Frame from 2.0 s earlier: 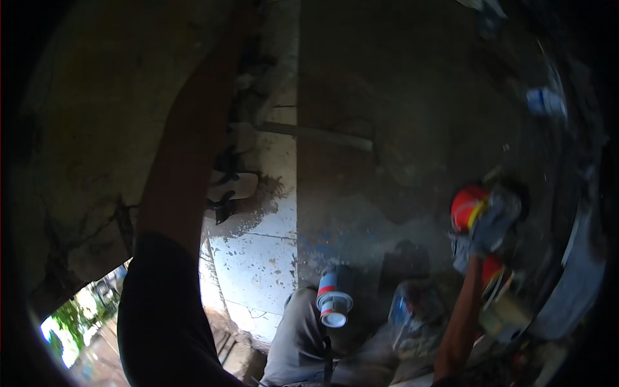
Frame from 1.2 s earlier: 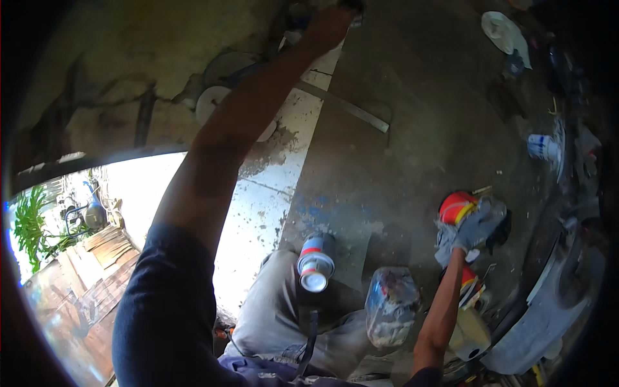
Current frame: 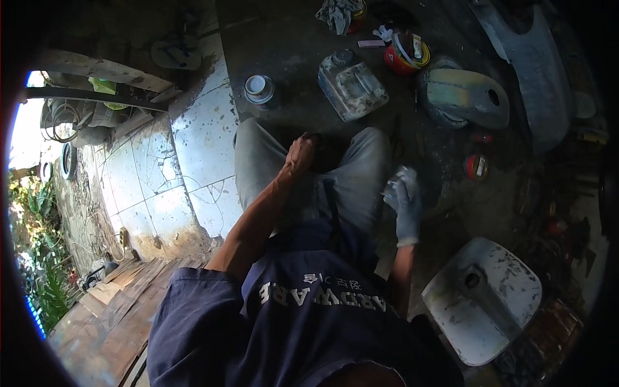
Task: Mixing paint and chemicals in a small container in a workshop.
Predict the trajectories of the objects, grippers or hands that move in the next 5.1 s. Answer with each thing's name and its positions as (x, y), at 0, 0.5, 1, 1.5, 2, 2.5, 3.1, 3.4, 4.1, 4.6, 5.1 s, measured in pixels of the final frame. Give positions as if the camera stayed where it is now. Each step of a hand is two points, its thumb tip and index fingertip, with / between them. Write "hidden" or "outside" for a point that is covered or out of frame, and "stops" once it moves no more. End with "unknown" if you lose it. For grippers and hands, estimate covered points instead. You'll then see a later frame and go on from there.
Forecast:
clear plastic mixing cup: (317, 145) (307, 148) (315, 142) (316, 140) (317, 135) (296, 122) (305, 123) (309, 106) stops
paint-stained plastic jerrycan: (352, 86) (352, 86) (352, 86) (352, 86) (352, 86) (352, 86) (352, 86) (349, 83) (352, 55) (357, 59) (357, 59)
left hand: (317, 143)/(321, 139) (303, 144)/(305, 139) (310, 144)/(310, 143) (316, 141)/(307, 137) (317, 137)/(315, 135) (292, 127)/(285, 120) (299, 118)/(300, 113) (312, 124)/(298, 99) (300, 135)/(301, 114) (307, 119)/(303, 92) (266, 98)/(244, 77)
right hand: (402, 182)/(403, 172) (314, 139)/(320, 130) (326, 137)/(330, 126) (326, 137)/(332, 138) (324, 136)/(325, 132) (300, 124)/(305, 116) (376, 127)/(384, 119) (357, 92)/(364, 79) (358, 55)/(363, 46) (388, 133)/(395, 133) (394, 143)/(401, 140)

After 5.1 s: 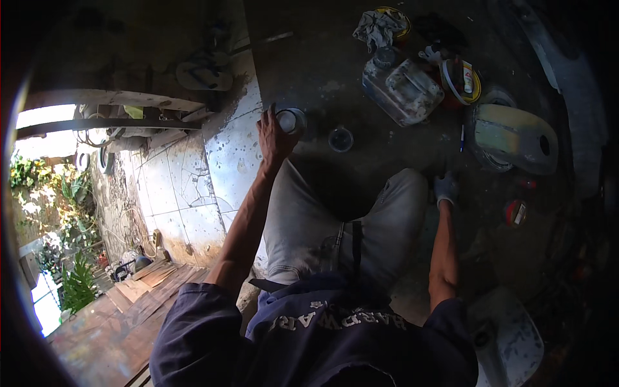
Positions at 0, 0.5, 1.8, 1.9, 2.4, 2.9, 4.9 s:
small tin with white top: (286, 121) (309, 163) (381, 156) stops
scissors with orange handles: (446, 170) (454, 224) (393, 150) stops
left hand: (300, 129)/(274, 105) (322, 166)/(303, 144) (387, 166)/(371, 137) (389, 166)/(372, 139) (385, 162)/(375, 140) stops
right hand: (437, 178)/(444, 174) (446, 229)/(451, 226) (398, 155)/(393, 146) (398, 156)/(392, 147) (399, 153)/(393, 147) (400, 158)/(393, 147) (393, 157)/(388, 143)

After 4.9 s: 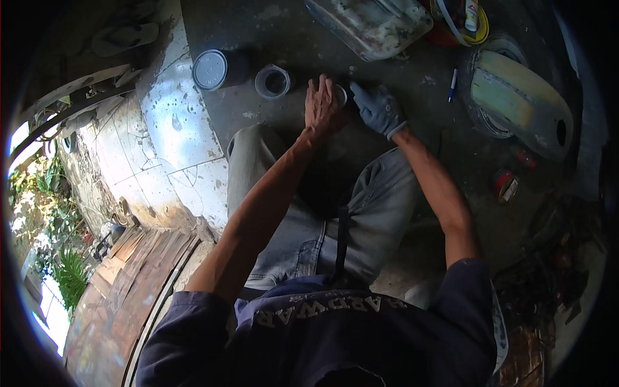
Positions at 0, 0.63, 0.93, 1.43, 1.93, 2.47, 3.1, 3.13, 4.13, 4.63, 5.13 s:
large blue and red paint can: (216, 70) (216, 70) (222, 65) (260, 116) (274, 134) (273, 129) (275, 122) (273, 122) (280, 119) stops
scissors with orange handles: (356, 92) (420, 114) (419, 149) (292, 126) (299, 126) (298, 124) (299, 128) (298, 127) (297, 118) stops
left hand: (340, 106)/(328, 83) (329, 144)/(307, 111) (242, 76)/(192, 51) (267, 134)/(236, 95) (290, 152)/(247, 124) (288, 145)/(245, 122) (289, 140)/(258, 104) (289, 139)/(256, 104) (295, 136)/(257, 102) (293, 135)/(256, 102) (296, 140)/(264, 103)
right hand: (355, 99)/(348, 82) (419, 113)/(420, 99) (421, 133)/(430, 117) (293, 129)/(296, 110) (304, 138)/(307, 122) (304, 136)/(307, 122) (302, 138)/(306, 130) (301, 137)/(305, 129) (305, 132)/(301, 111) (300, 128)/(294, 109) (304, 125)/(295, 107)

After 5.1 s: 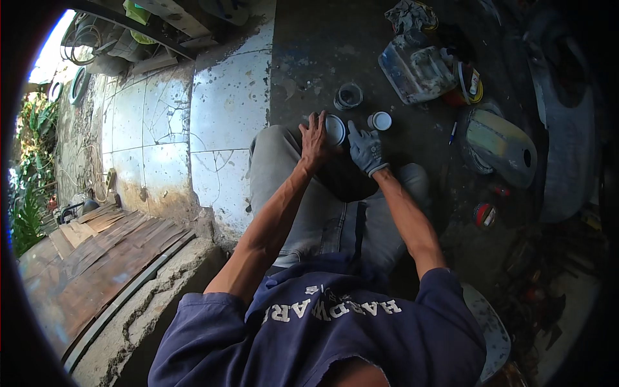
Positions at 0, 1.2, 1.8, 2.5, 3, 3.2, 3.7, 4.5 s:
large blue and red paint can: (332, 131) (326, 133) (331, 127) (332, 126) (335, 131) (333, 134) (326, 135) (327, 148)
scissors with orange handles: (349, 131) (345, 130) (348, 126) (351, 159) hidden hidden hidden hidden
left hand: (338, 151)/(325, 112) (328, 147)/(320, 111) (340, 142)/(317, 112) (334, 144)/(327, 109) (336, 150)/(321, 112) (336, 144)/(319, 118) (334, 145)/(319, 128) (314, 135)/(337, 139)
right hand: (351, 138)/(349, 122) (346, 140)/(343, 122) (351, 133)/(348, 117) (355, 138)/(357, 125) (359, 122)/(362, 113) (328, 118)/(337, 116) (315, 132)/(329, 119) (325, 154)/(319, 128)

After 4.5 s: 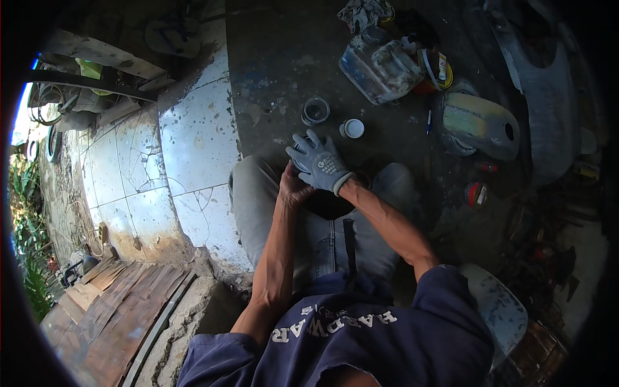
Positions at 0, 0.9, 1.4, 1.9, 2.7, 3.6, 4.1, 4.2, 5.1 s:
large blue and red paint can: (305, 166) (310, 155) (308, 156) (296, 162) (293, 165) (297, 161) (298, 158) (293, 158) (311, 152)
left hand: (289, 155)/(313, 154) (303, 139)/(313, 139) (293, 153)/(310, 146) (283, 142)/(307, 140) (284, 146)/(296, 145) (286, 142)/(304, 142) (287, 144)/(304, 141) (278, 145)/(294, 139) (330, 168)/(302, 131)
right hand: (303, 174)/(292, 149) (304, 160)/(312, 140) (299, 161)/(317, 132) (301, 172)/(287, 151) (288, 167)/(290, 154) (292, 170)/(292, 144) (295, 169)/(290, 147) (292, 169)/(287, 146) (335, 165)/(339, 159)

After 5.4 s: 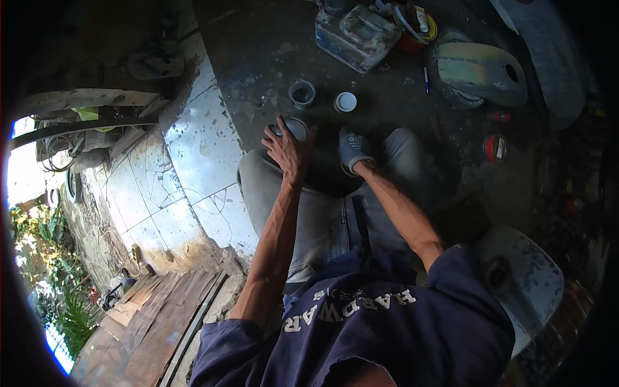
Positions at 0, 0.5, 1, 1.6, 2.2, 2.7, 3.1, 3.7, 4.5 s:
large blue and red paint can: (294, 132) (299, 130) (301, 130) (299, 130) (301, 130) (301, 129) (323, 117) (320, 116) (263, 153)
scissors with orange handles: hidden (327, 149) (319, 133) (321, 140) (323, 138) (376, 134) hidden hidden hidden
left hand: (318, 135)/(281, 116) (312, 143)/(294, 107) (316, 140)/(288, 113) (312, 139)/(286, 112) (314, 138)/(290, 110) (318, 140)/(292, 113) (336, 138)/(316, 99) (231, 218)/(232, 223) (229, 292)/(235, 298)
right hand: (341, 143)/(343, 138) (325, 153)/(329, 148) (323, 145)/(324, 137) (322, 143)/(323, 126) (325, 139)/(324, 122) (380, 112)/(389, 104) (394, 102)/(401, 95) (313, 113)/(313, 93) (259, 140)/(274, 141)

